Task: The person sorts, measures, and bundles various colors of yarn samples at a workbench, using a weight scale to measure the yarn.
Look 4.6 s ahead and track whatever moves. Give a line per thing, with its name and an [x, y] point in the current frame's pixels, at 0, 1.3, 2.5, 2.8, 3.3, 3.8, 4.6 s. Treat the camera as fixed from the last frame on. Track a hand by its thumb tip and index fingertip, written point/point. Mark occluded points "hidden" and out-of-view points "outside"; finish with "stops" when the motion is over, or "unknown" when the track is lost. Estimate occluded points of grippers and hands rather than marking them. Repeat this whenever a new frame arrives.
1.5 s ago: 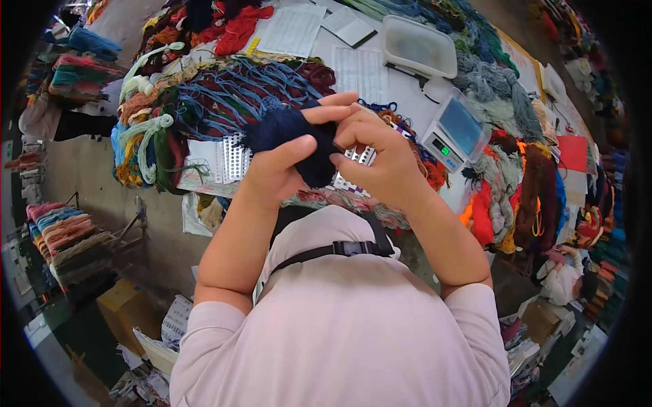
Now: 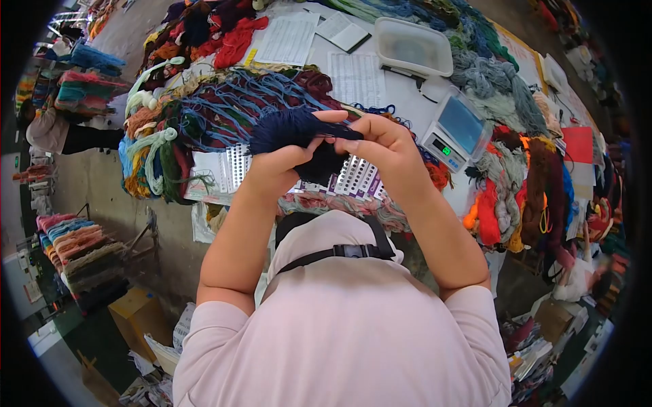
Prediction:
large navy yarn hank: [290, 134] [163, 145] [325, 144] [337, 140] [337, 140] [332, 132] [287, 148]
thin navy yarn bunch: [341, 131] [532, 204] [457, 126] [458, 125] [457, 125] [468, 107] hidden
left hand: [309, 149]/[335, 111] [120, 123]/[124, 121] [275, 110]/[277, 106] [297, 105]/[299, 103] [290, 110]/[296, 108] [300, 108]/[329, 85] [276, 120]/[331, 106]
right hand: [348, 144]/[348, 145] [588, 199]/[587, 195] [465, 179]/[461, 179] [468, 169]/[471, 170] [466, 162]/[470, 164] [457, 105]/[448, 108] [331, 160]/[325, 142]

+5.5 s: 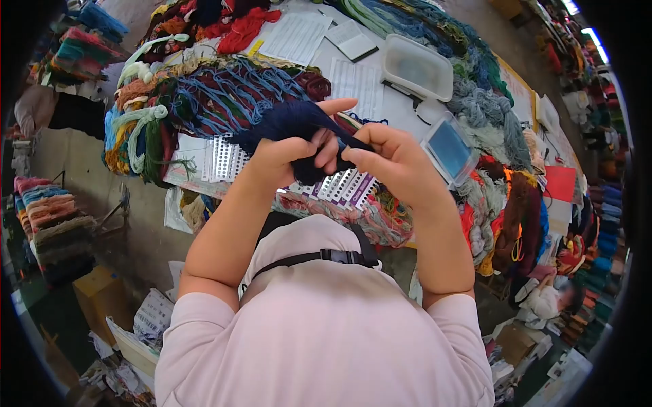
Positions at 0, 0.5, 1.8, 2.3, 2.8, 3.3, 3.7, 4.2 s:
large navy yarn hank: [285, 127] [240, 144] [192, 138] [200, 122] [221, 124] [199, 133] [211, 139] [263, 135]
thin navy yarn bunch: [348, 139] [463, 195] [544, 175] [527, 142] [449, 150] [450, 150] [451, 150] [461, 146]
left hand: [312, 149]/[353, 112] [112, 116]/[115, 108] [145, 110]/[146, 107] [146, 92]/[153, 83] [141, 85]/[145, 81] [122, 104]/[122, 96] [133, 108]/[130, 111] [209, 97]/[217, 90]
right hand: [356, 152]/[355, 155] [533, 189]/[531, 190] [626, 183]/[619, 183] [613, 134]/[608, 134] [451, 187]/[448, 188] [453, 189]/[448, 190] [453, 182]/[448, 186] [462, 152]/[460, 154]

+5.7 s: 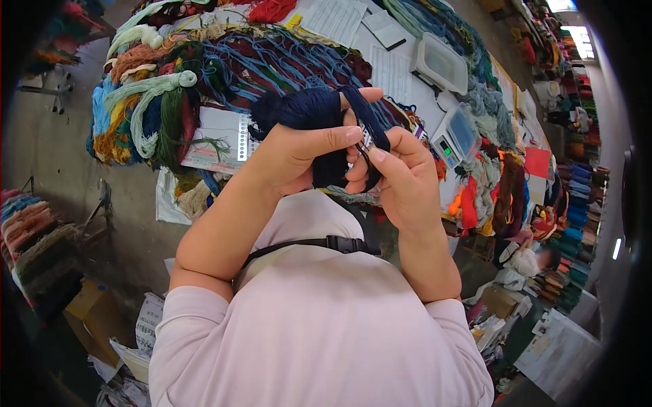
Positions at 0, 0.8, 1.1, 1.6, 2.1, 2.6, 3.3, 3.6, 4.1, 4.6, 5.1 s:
large navy yarn hank: [306, 117] [139, 187] [135, 202] [208, 137] [210, 134] [211, 135] [205, 123] [216, 127] [188, 143] [162, 142] [148, 135]
thin navy yarn bunch: [369, 124] [450, 182] [439, 159] [314, 125] [305, 124] [301, 125] [287, 124] [288, 123] [218, 132] [203, 134] [190, 120]
white perforated sample card: [244, 137] [244, 137] [244, 137] [241, 136] [244, 136] [240, 135] [236, 129] [235, 131] [241, 136] [242, 136] [234, 127]
left hand: [359, 132]/[373, 98] [67, 233]/[63, 212] [109, 196]/[106, 182] [241, 117]/[237, 119] [240, 119]/[243, 122] [234, 117]/[234, 120] [218, 114]/[219, 112] [241, 121]/[234, 115] [180, 127]/[177, 131] [143, 127]/[144, 131] [131, 122]/[135, 118]
right hand: [375, 152]/[366, 149] [511, 174]/[510, 173] [486, 153]/[477, 146] [255, 111]/[255, 114] [246, 118]/[248, 120] [246, 122]/[247, 115] [249, 119]/[246, 107] [247, 115]/[243, 104] [254, 114]/[255, 111] [248, 118]/[250, 112] [241, 114]/[241, 110]

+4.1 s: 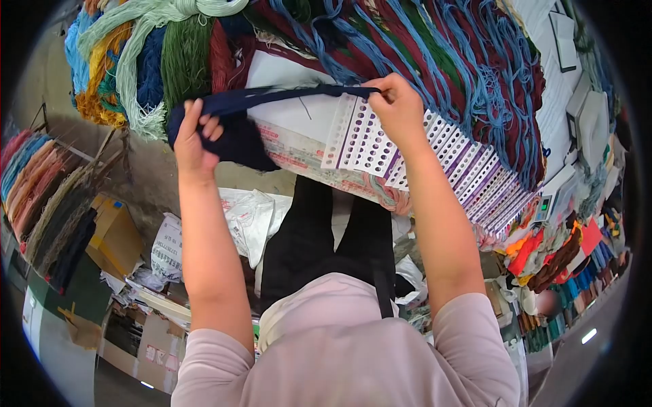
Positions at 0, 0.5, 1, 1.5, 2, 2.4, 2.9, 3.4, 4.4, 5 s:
large navy yarn hank: [224, 137] [169, 136] [123, 191] [241, 283] [256, 279] [245, 275] [155, 193] [252, 119] [267, 115] [260, 117]
thin navy yarn bunch: [285, 94] [256, 97] [233, 66] stops
thin navy yarn bunch: hidden hidden hidden hidden [333, 167] [337, 169] [519, 216] [457, 139] [452, 135] [446, 135]
left hand: [206, 100]/[199, 110] [124, 113]/[127, 122] [74, 176]/[82, 155] [124, 332]/[297, 98] [142, 275]/[355, 140] [155, 275]/[334, 163] [92, 203]/[82, 172] [347, 94]/[350, 86] [365, 94]/[363, 98] [338, 92]/[342, 83]
right hand: [371, 97]/[374, 90] [357, 100]/[362, 86] [357, 110]/[358, 101] [308, 237]/[324, 213] [350, 221]/[348, 216] [384, 222]/[370, 225] [579, 289]/[580, 278] [378, 99]/[381, 100] [375, 112]/[380, 100] [388, 120]/[392, 101]

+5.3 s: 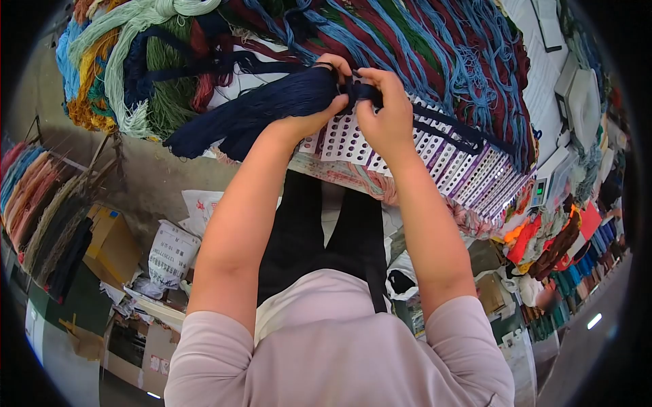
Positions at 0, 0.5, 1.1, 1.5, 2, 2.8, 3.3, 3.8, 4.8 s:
large navy yarn hank: [260, 112] [232, 129] [162, 116] [175, 145] [197, 295] [172, 184] [189, 117] [247, 102] [228, 101]
thin navy yarn bunch: [428, 117] [288, 88] [243, 69] [241, 51] [241, 51] [241, 51] [241, 51] hidden hidden
thin navy yarn bunch: hidden hidden hidden hidden hidden [407, 176] [524, 157] [452, 130] [448, 122]
left hand: [343, 97]/[347, 74] [211, 86]/[211, 85] [100, 80]/[111, 78] [131, 120]/[141, 87] [89, 268]/[189, 121] [70, 188]/[90, 196] [274, 72]/[285, 65] [355, 83]/[360, 85] [315, 66]/[323, 56]
right hand: [363, 97]/[366, 70] [369, 85]/[373, 82] [345, 90]/[352, 77] [361, 95]/[362, 86] [325, 240]/[338, 216] [551, 208]/[547, 208] [498, 162]/[489, 154] [367, 87]/[370, 89] [381, 101]/[385, 83]

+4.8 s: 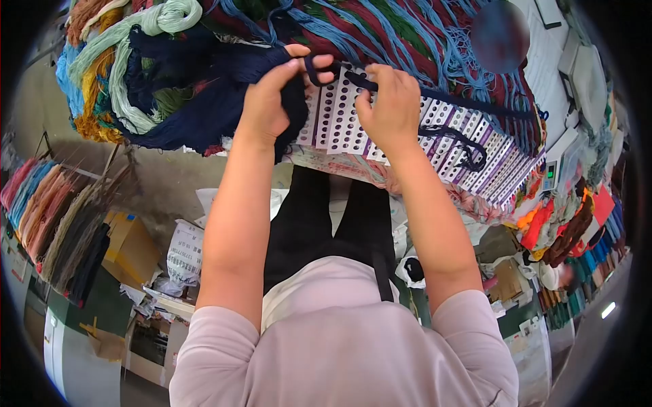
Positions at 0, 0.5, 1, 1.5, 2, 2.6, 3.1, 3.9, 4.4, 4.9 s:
large navy yarn hank: [219, 107] [251, 97] [221, 114] [161, 113] [206, 188] [195, 191] [215, 120] [252, 104] [225, 109] [264, 100]
thin navy yarn bunch: [443, 107] [440, 106] [310, 78] [244, 63] [247, 58] [247, 58] [247, 58] hidden hidden hidden
thin navy yarn bunch: hidden hidden hidden hidden hidden [409, 140] [534, 153] [461, 116] [454, 107] [461, 109]
left hand: [297, 65]/[305, 54] [355, 96]/[351, 38] [231, 82]/[238, 78] [84, 90]/[87, 72] [112, 192]/[230, 51] [147, 190]/[210, 157] [299, 77]/[311, 69] [360, 76]/[360, 80] [288, 51]/[299, 48] [366, 93]/[380, 53]
right hand: [370, 91]/[371, 73] [358, 87]/[358, 71] [380, 71]/[382, 68] [349, 82]/[356, 68] [315, 157]/[322, 122] [531, 165]/[525, 167] [514, 168]/[510, 153] [374, 92]/[373, 84] [384, 92]/[388, 81] [383, 90]/[384, 70]

